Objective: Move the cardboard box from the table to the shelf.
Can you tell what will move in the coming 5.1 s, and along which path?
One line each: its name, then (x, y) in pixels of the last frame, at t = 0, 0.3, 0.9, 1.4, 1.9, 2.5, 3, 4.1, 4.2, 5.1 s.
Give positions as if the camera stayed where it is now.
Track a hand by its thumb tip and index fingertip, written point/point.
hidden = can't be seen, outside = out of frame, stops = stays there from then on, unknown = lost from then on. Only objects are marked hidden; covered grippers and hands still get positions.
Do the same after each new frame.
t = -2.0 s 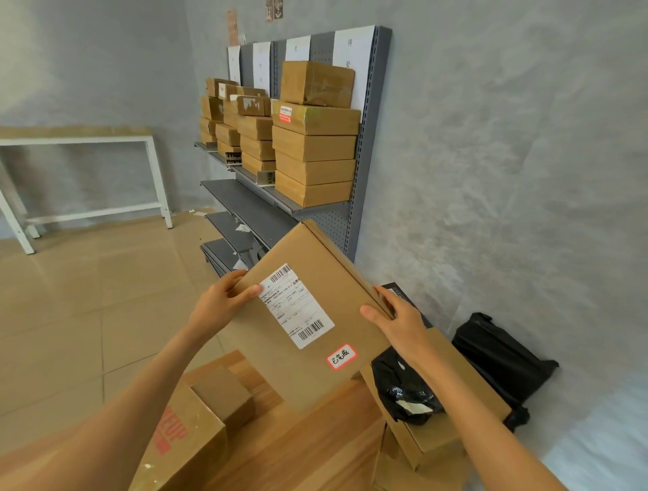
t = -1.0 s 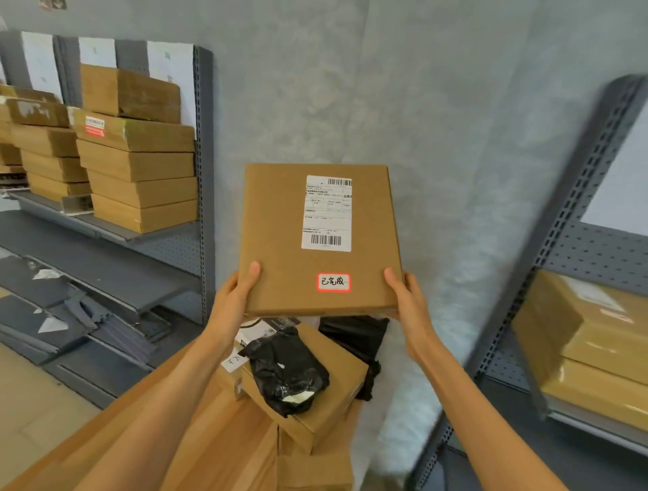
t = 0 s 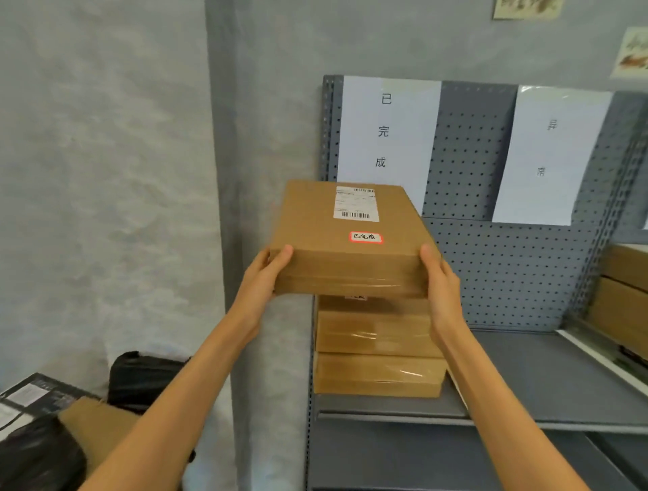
cardboard box with 已完成 sticker: (351, 238) (373, 265) (365, 274) (366, 270) (377, 266) (377, 266) (377, 266) hidden hidden hidden
cardboard box with 异常件 sticker: (91, 440) (91, 440) (91, 440) (91, 440) (91, 440) (91, 440) (91, 440) (85, 476) (79, 488) outside
left hand: (290, 245)/(291, 241) (331, 261)/(329, 256) (332, 272)/(326, 265) (333, 272)/(312, 259) (198, 316)/(183, 283) outside outside outside outside outside
right hand: (424, 246)/(419, 247) (450, 254)/(438, 263) (444, 268)/(433, 275) (433, 258)/(453, 237) (300, 301)/(304, 271) (101, 417)/(111, 376) (108, 442)/(121, 408) (132, 449)/(150, 425) (127, 453)/(144, 429) outside

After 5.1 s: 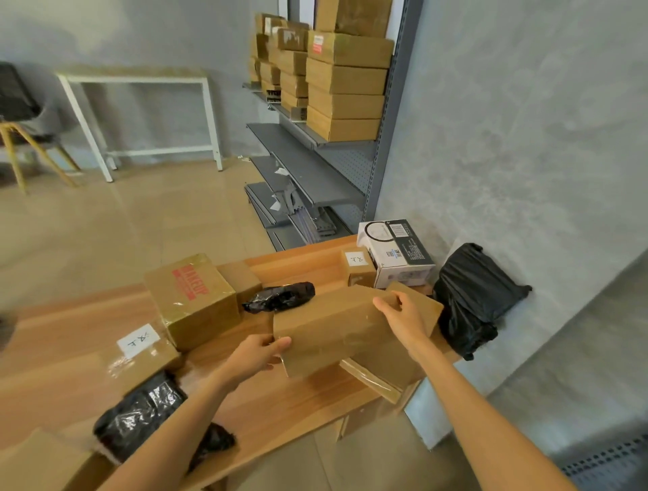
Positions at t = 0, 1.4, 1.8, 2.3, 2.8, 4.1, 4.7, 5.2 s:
cardboard box with 异常件 sticker: (336, 326) (324, 267) (336, 189) (348, 178) (355, 155) (627, 81) hidden hidden
left hand: (291, 335)/(290, 343) (302, 267)/(272, 231) (284, 212)/(277, 220) (252, 161)/(220, 155) (279, 163)/(277, 162) (463, 166)/(464, 165) unknown
right hand: (375, 296)/(389, 289) (362, 240)/(400, 208) (391, 220)/(442, 220) (418, 195)/(469, 175) (433, 165)/(481, 144) outside unknown

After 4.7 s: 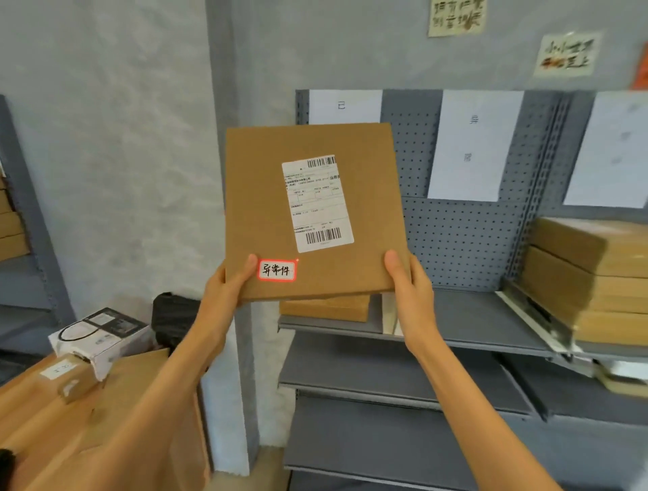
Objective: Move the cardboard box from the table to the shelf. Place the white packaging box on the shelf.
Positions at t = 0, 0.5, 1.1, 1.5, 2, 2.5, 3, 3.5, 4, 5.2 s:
cardboard box with 异常件 sticker: (316, 211) (443, 228) (459, 268) (451, 286) (445, 296) (449, 293) (456, 295) (456, 295) hidden hidden
left hand: (253, 256)/(253, 253) (394, 253)/(384, 249) (428, 271)/(415, 272) (425, 276)/(414, 287) (420, 288)/(413, 296) (418, 277)/(398, 276) (363, 305)/(354, 289) (240, 364)/(225, 347) outside outside
right hand: (388, 253)/(389, 245) (520, 266)/(517, 262) (514, 273)/(517, 283) (501, 282)/(502, 294) (492, 296)/(493, 304) (487, 280)/(492, 280) (440, 295)/(431, 274) (329, 329)/(328, 313) (169, 391)/(166, 350) (94, 344)/(97, 330)

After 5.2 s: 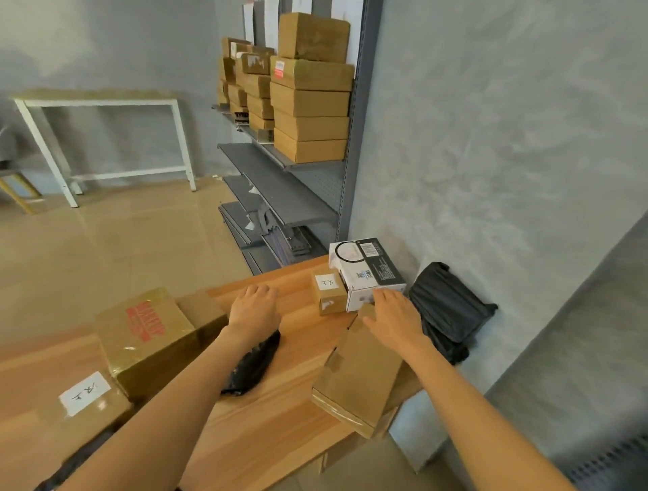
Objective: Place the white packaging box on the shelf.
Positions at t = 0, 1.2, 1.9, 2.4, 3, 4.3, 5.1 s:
white printed packaging box: (366, 271) (364, 263) (373, 247) (373, 207) (362, 199) (353, 150) (364, 177)
left hand: (280, 308)/(276, 286) (357, 294)/(340, 280) (350, 238)/(351, 239) (345, 177)/(347, 196) (346, 196)/(336, 174) (352, 170)/(329, 171) (341, 185)/(333, 178)
right hand: (364, 313)/(371, 295) (386, 288)/(392, 266) (386, 237)/(399, 227) (402, 191)/(399, 203) (410, 178)/(397, 193) (389, 158)/(391, 173) (394, 187)/(394, 187)

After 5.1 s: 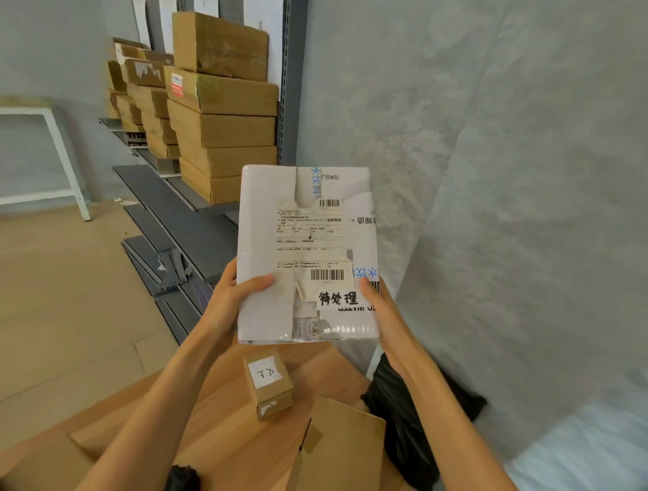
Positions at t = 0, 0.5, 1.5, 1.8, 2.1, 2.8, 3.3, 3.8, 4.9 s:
white printed packaging box: (308, 254) (361, 294) hidden hidden hidden hidden hidden hidden hidden
left hand: (275, 282)/(262, 257) (305, 303)/(317, 290) unknown
right hand: (355, 277)/(351, 267) (413, 339)/(412, 321) unknown

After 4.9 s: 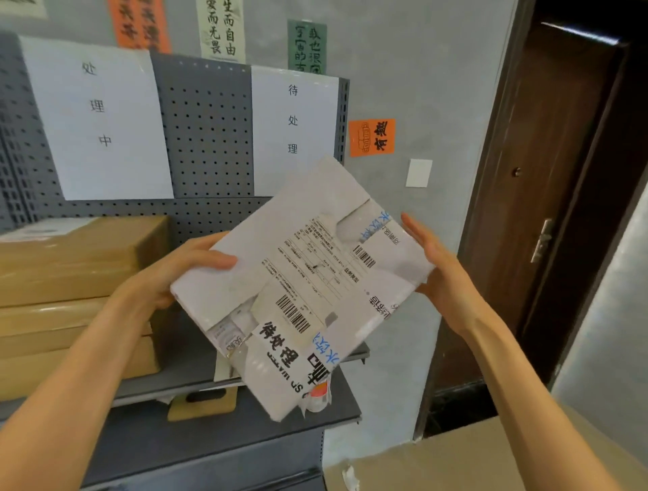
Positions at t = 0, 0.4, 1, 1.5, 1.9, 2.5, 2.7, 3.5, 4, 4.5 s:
white printed packaging box: (302, 285) (323, 296) (337, 220) (307, 207) (297, 218) (294, 228) (294, 229) (302, 234) (302, 234) hidden
left hand: (232, 276)/(258, 243) (275, 275)/(279, 243) (290, 231)/(249, 198) (270, 228)/(231, 187) (269, 215)/(235, 201) (263, 225)/(246, 220) (263, 225)/(245, 220) (246, 256)/(222, 235) (18, 446)/outside unknown
right hand: (416, 241)/(397, 216) (400, 260)/(389, 242) (398, 221)/(392, 220) (359, 201)/(356, 200) (341, 193)/(338, 202) (339, 212)/(336, 221) (339, 212)/(336, 219) (321, 237)/(327, 220) (199, 357)/(189, 319) outside

